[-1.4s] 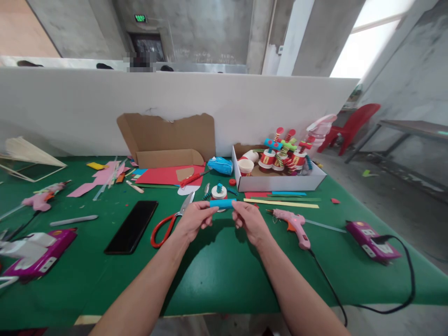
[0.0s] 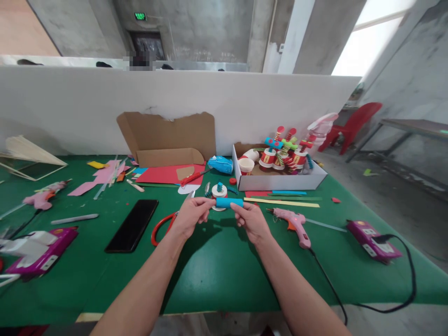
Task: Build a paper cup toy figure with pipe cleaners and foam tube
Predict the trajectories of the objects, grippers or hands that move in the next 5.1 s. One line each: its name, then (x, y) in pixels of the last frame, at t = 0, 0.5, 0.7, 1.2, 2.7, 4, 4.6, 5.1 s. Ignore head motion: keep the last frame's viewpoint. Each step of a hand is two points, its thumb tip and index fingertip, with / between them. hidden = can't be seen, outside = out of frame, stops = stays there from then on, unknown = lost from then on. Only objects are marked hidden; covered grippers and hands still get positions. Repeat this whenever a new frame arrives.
blue foam tube: (230, 203) (225, 203) (226, 202) (220, 211) (221, 217) (225, 223) stops
pink hot glue gun: (294, 221) (294, 221) (294, 221) (294, 221) (294, 221) (265, 219) (258, 219) (258, 219)
left hand: (218, 200)/(216, 206) (220, 201)/(215, 208) (211, 194)/(210, 204) (214, 211)/(217, 203) (215, 215)/(217, 211) (218, 220)/(221, 218) stops
right hand: (230, 203)/(235, 211) (232, 202)/(234, 213) (234, 200)/(239, 210) (230, 205)/(234, 216) (299, 215)/(303, 215) (262, 230)/(261, 231) (255, 232)/(254, 232) (256, 231)/(254, 231)

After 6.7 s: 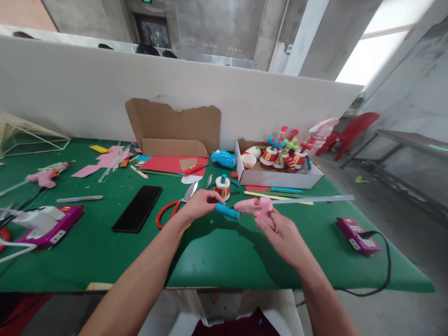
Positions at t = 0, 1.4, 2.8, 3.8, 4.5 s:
pink hot glue gun: (260, 208) (260, 206) (257, 204) (251, 202) (251, 202)
right hand: (258, 218)/(256, 217) (258, 217)/(255, 214) (254, 215)/(253, 218) (248, 213)/(246, 213) (248, 213)/(246, 209)

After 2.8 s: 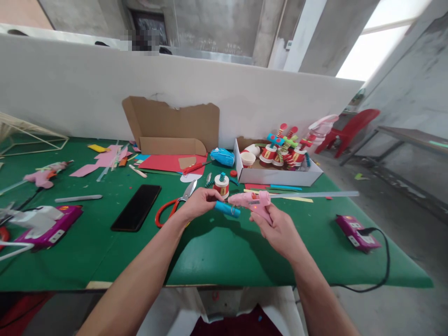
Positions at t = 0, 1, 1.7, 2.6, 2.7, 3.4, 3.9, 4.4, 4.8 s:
blue foam tube: (227, 209) (228, 209) (227, 209) (228, 209) (228, 209) (227, 208) (225, 205) (224, 199) (223, 198)
pink hot glue gun: (256, 202) (248, 200) (247, 200) (246, 200) (246, 200) (248, 201) (261, 202) (273, 206) (297, 207)
left hand: (221, 205)/(224, 203) (220, 205)/(223, 203) (221, 205)/(223, 203) (221, 205)/(223, 203) (221, 205)/(223, 203) (221, 204)/(224, 203) (221, 202)/(223, 199) (219, 198)/(220, 194) (219, 196)/(219, 193)
right hand: (253, 213)/(252, 216) (246, 211)/(245, 211) (247, 211)/(245, 207) (245, 210)/(244, 207) (245, 210)/(244, 208) (248, 211)/(247, 208) (260, 208)/(256, 217) (269, 212)/(264, 219) (284, 211)/(285, 216)

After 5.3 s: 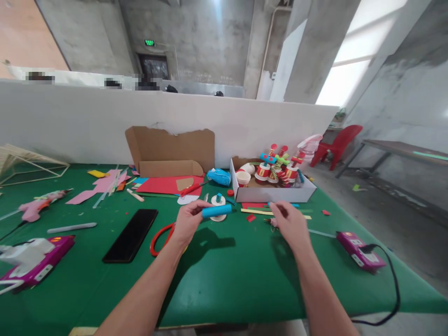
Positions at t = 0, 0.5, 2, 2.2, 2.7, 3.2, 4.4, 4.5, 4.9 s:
blue foam tube: (217, 211) (208, 206) (219, 216) (220, 217) (220, 220) (220, 221) (222, 216) stops
left hand: (210, 212)/(210, 207) (205, 208)/(202, 202) (213, 214)/(214, 211) (216, 215)/(216, 213) (217, 219)/(217, 216) (217, 219)/(218, 217) (213, 212)/(210, 211) stops
right hand: (267, 204)/(269, 210) (235, 198)/(235, 201) (225, 214)/(223, 209) (225, 215)/(223, 211) (224, 219)/(223, 214) (224, 220)/(224, 216) (225, 215)/(230, 211) stops

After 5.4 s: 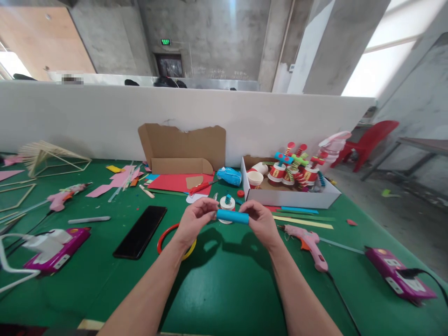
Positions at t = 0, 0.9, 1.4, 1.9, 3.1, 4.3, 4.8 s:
blue foam tube: (233, 217) (219, 212) (226, 225) (232, 215) (233, 215) (244, 204) (223, 200)
left hand: (218, 213)/(217, 205) (212, 203)/(207, 189) (220, 212)/(221, 196) (213, 214)/(230, 203) (212, 213)/(227, 203) (230, 218)/(231, 216) (221, 207)/(220, 212)
right hand: (241, 217)/(241, 213) (231, 220)/(226, 208) (227, 216)/(219, 220) (234, 208)/(228, 209) (235, 206)/(229, 209) (244, 201)/(241, 198) (238, 206)/(242, 197)

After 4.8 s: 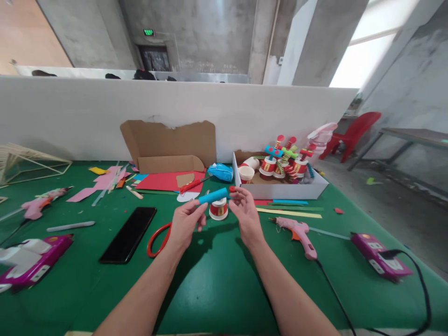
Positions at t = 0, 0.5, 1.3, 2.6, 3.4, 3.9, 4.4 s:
blue foam tube: (213, 196) (218, 202) (217, 205) (217, 205) (217, 205) (210, 197) (231, 194)
left hand: (211, 204)/(210, 208) (213, 208)/(213, 210) (216, 209)/(215, 213) (217, 210)/(213, 215) (217, 209)/(215, 213) (208, 205)/(206, 213) (201, 205)/(205, 198)
right hand: (228, 202)/(233, 192) (224, 205)/(227, 203) (218, 209)/(219, 210) (218, 210)/(218, 211) (218, 207)/(219, 209) (234, 195)/(231, 197) (234, 197)/(235, 191)

